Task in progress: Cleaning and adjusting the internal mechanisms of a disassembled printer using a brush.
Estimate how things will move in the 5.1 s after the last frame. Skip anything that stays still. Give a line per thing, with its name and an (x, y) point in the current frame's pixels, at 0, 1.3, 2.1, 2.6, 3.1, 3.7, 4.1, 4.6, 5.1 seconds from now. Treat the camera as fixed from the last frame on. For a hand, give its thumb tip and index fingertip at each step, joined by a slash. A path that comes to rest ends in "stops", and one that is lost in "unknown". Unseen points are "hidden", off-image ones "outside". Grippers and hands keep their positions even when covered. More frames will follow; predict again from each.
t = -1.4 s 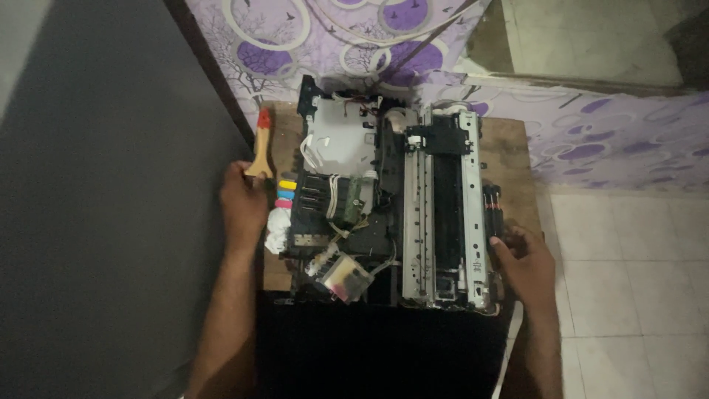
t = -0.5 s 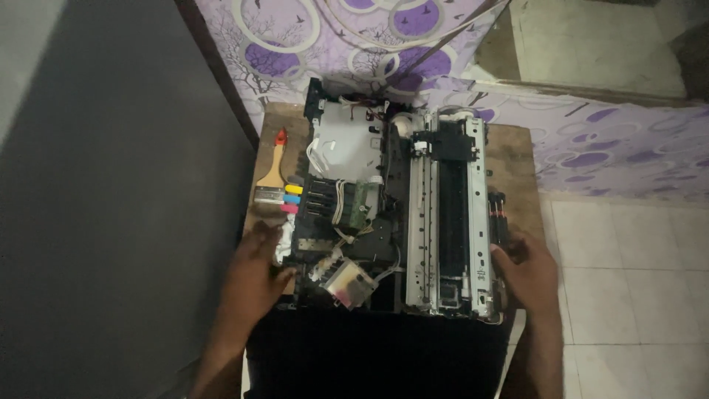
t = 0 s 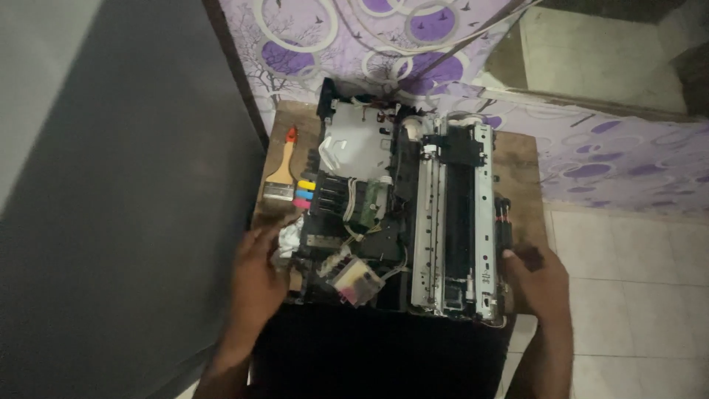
wooden paintbrush with red handle tip: (284, 171) (358, 133) (374, 101) (372, 100) (366, 107) (370, 108) (363, 134) (372, 112) (560, 245)
black ink tank unit with coloured caps: (339, 201) (330, 206) (350, 211) (355, 220) (357, 235) (350, 234) (351, 232) (342, 228) (336, 213)
left hand: (283, 267)/(282, 222) (339, 174)/(333, 119) (313, 188)/(311, 180) (309, 197)/(313, 192) (314, 214)/(314, 207) (313, 210)/(314, 206) (314, 212)/(315, 205) (309, 207)/(313, 206) (304, 185)/(313, 183)
right hand: (507, 255)/(511, 255) (327, 121)/(324, 116) (345, 97)/(356, 102) (346, 92)/(353, 95) (330, 106)/(338, 97) (342, 103)/(353, 96) (328, 112)/(333, 113) (346, 116)/(362, 126) (562, 232)/(561, 234)

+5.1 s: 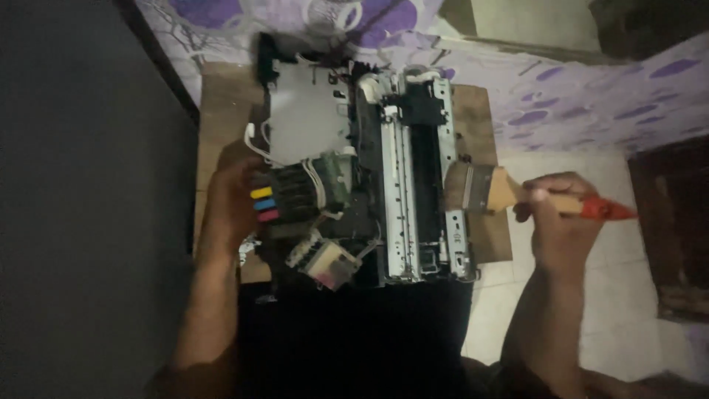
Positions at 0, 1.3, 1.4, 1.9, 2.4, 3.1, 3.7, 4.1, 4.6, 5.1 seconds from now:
wooden paintbrush with red handle tip: (526, 197) (412, 221) (407, 211) (395, 209) (399, 198) (527, 234) (516, 245) (513, 246) (504, 239) (486, 234)
black ink tank unit with coloured caps: (299, 192) (297, 187) (298, 187) (300, 186) (305, 184) (298, 186) (298, 176) (301, 169) stops
left hand: (258, 165)/(267, 162) (266, 177)/(272, 155) (264, 161)/(267, 159) (261, 161)/(266, 152) (261, 174)/(263, 158) (244, 217)/(240, 178) (294, 202)/(268, 156) (279, 217)/(259, 224) (290, 237)/(298, 215) (283, 228)/(293, 223)
right hand: (536, 187)/(535, 189) (413, 241)/(373, 227) (394, 230)/(369, 220) (373, 231)/(360, 219) (373, 221)/(357, 213) (555, 222)/(516, 212) (535, 230)/(508, 227) (521, 235)/(505, 232) (502, 234)/(498, 227) (484, 226)/(485, 217)

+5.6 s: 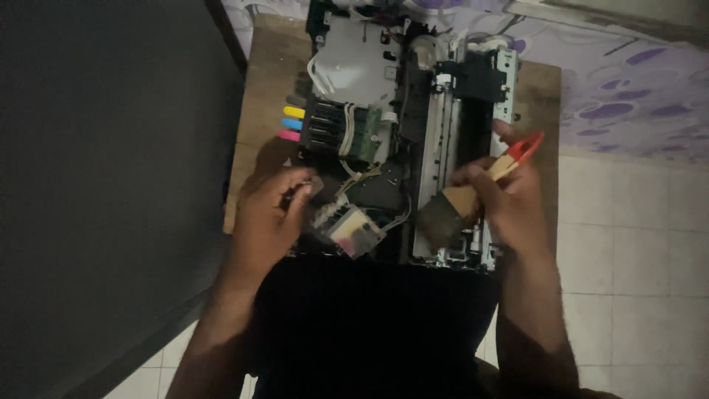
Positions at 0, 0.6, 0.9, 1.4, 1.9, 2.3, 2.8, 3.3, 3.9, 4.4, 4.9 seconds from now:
wooden paintbrush with red handle tip: (479, 191) (487, 181) (480, 168) (471, 164) (463, 172) (466, 186) (470, 229) (516, 205) (517, 194) (516, 189) (509, 225)
left hand: (314, 182)/(312, 170) (300, 176)/(295, 158) (281, 184)/(274, 162) (287, 180)/(285, 165) (254, 171)/(257, 158) (263, 175)/(263, 160) (262, 176)/(262, 161) (266, 176)/(271, 169) stops
right hand: (473, 169)/(496, 123) (486, 159)/(511, 118) (457, 160)/(482, 149) (438, 142)/(452, 139) (437, 141)/(449, 140) (437, 150)/(447, 151) (439, 219)/(451, 222) (493, 200)/(502, 199) (492, 193)/(502, 199) (502, 187)/(514, 177) (490, 214)/(497, 219)

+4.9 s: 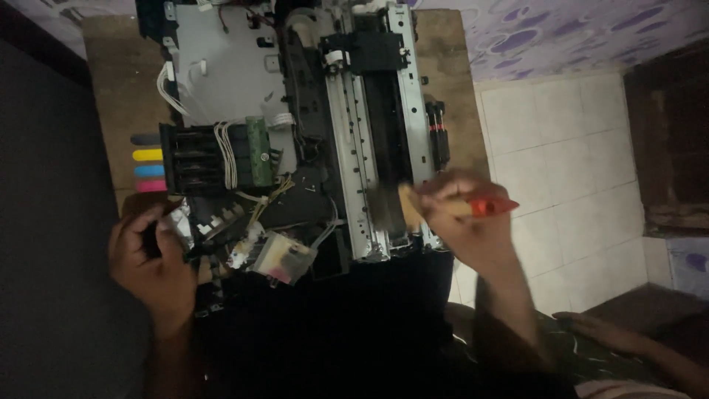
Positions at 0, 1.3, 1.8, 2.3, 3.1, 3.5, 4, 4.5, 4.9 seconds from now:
wooden paintbrush with red handle tip: (434, 207) (473, 108) (475, 149) (484, 196) (481, 180) (481, 158) (485, 178) (490, 192) (480, 150)
left hand: (155, 224)/(158, 212) (154, 225)/(130, 205) (154, 225)/(132, 205) (152, 225)/(149, 212) (151, 229)/(156, 213) stops
right hand: (413, 200)/(420, 205) (479, 104)/(472, 106) (480, 131)/(464, 141) (477, 182)/(478, 191) (479, 176)/(480, 168) (475, 155)/(476, 143) (473, 169)/(474, 170) (479, 179)/(480, 182) (474, 149)/(478, 148)

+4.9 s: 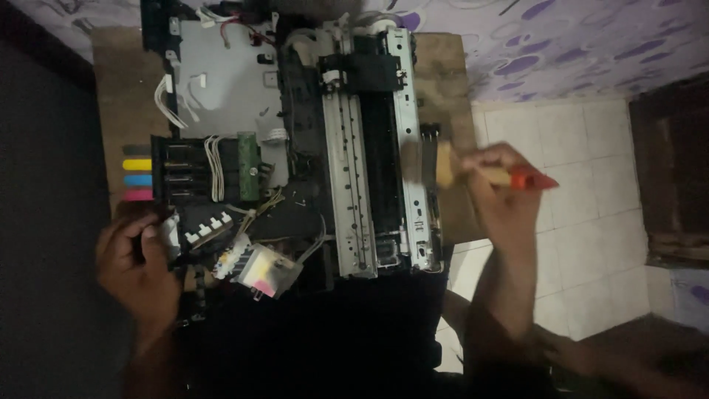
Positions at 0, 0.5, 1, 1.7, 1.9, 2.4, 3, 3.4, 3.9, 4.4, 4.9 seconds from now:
wooden paintbrush with red handle tip: (471, 170) (468, 192) (471, 230) (421, 227) (405, 145) (468, 133) (409, 133) (405, 101) (516, 91) (411, 75) (422, 245)
black printhead carriage: (367, 73) (367, 73) (367, 73) (367, 73) (367, 73) (367, 73) (367, 73) (367, 73) (367, 73) (363, 76) (385, 249)
right hand: (465, 169)/(468, 168) (456, 192)/(455, 190) (460, 220)/(454, 221) (414, 218)/(409, 221) (401, 143)/(399, 153) (458, 122)/(466, 123) (398, 137)/(403, 140) (398, 104)/(399, 109) (499, 63)/(494, 68) (370, 105)/(380, 66) (392, 271)/(392, 241)

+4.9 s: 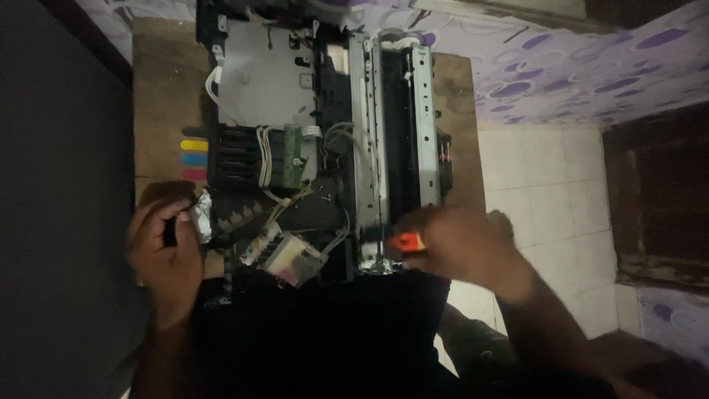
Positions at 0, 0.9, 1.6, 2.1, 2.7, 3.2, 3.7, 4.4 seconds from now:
wooden paintbrush with red handle tip: (438, 244) (438, 73) (381, 28) (372, 18) (389, 73) (390, 81) (387, 73) (435, 56)
right hand: (409, 267)/(408, 240) (444, 30)/(427, 57) (360, 27)/(368, 30) (354, 18)/(362, 24) (367, 73)/(376, 82) (364, 85)/(378, 92) (366, 83)/(377, 90) (419, 44)/(422, 36)

